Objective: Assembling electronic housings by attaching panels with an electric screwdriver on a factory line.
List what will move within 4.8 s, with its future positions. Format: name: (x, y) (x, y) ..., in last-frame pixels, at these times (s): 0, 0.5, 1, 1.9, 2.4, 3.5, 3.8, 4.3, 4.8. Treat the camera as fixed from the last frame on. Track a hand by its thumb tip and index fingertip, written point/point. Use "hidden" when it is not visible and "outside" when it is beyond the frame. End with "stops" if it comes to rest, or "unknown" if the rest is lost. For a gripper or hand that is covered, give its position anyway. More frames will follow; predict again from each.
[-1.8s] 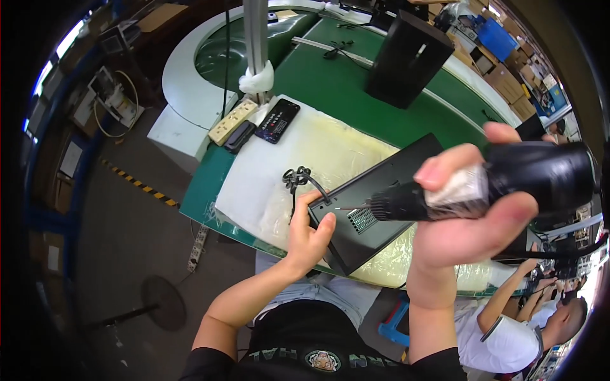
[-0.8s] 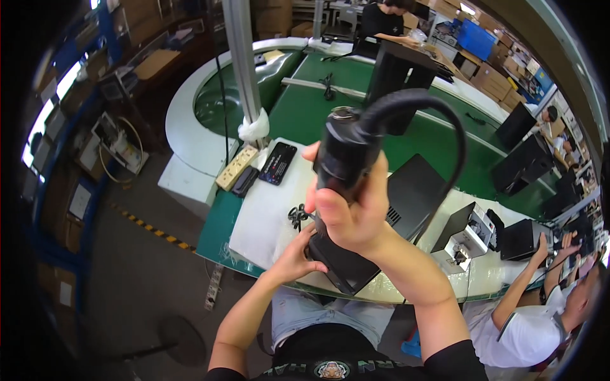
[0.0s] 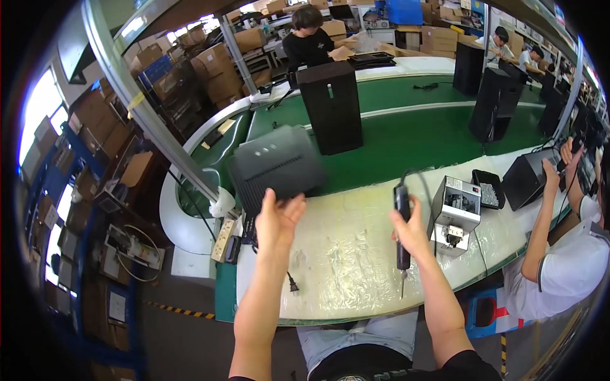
black housing with power cord: (276, 173) (281, 140) (284, 136) stops
left hand: (270, 189)/(282, 190) (252, 121)/(262, 139) (299, 214)/(297, 218) (282, 182)/(271, 189) (315, 221)/(314, 216) (338, 226)/(341, 225) stops
right hand: (395, 213)/(408, 199) (390, 236)/(401, 218) (339, 235)/(341, 232) (337, 233)/(336, 230) (342, 230)/(341, 228) stops

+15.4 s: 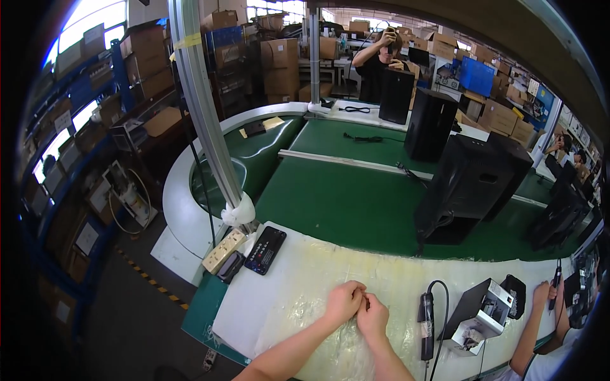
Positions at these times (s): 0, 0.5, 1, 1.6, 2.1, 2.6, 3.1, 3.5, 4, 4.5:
black housing with power cord: (396, 96) (396, 96) (396, 96) (396, 96) (396, 96) (396, 96) (396, 96) (396, 96) (368, 155) (374, 163)
left hand: (359, 290)/(363, 288) (359, 290)/(362, 288) (359, 291)/(363, 289) (358, 291)/(362, 290) (358, 291)/(361, 290) (357, 289)/(361, 288) (353, 289)/(357, 288) (353, 287)/(356, 286) (367, 150)/(374, 126) (390, 134)/(383, 130)

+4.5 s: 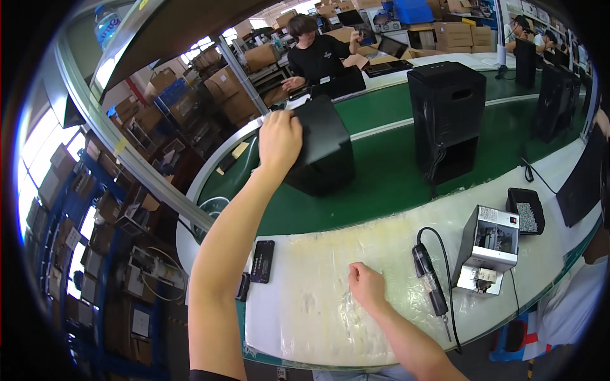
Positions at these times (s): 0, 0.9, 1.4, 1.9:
black electric screwdriver: (430, 279) (432, 277) (470, 303) (521, 274)
black housing with power cord: (315, 146) (292, 302) (325, 329) (321, 337)
left hand: (296, 120)/(292, 120) (203, 306)/(226, 301) (236, 310)/(253, 321) (333, 293)/(331, 269)
right hand: (352, 269)/(352, 268) (421, 248)/(436, 236) (473, 286)/(488, 270) (529, 257)/(564, 233)

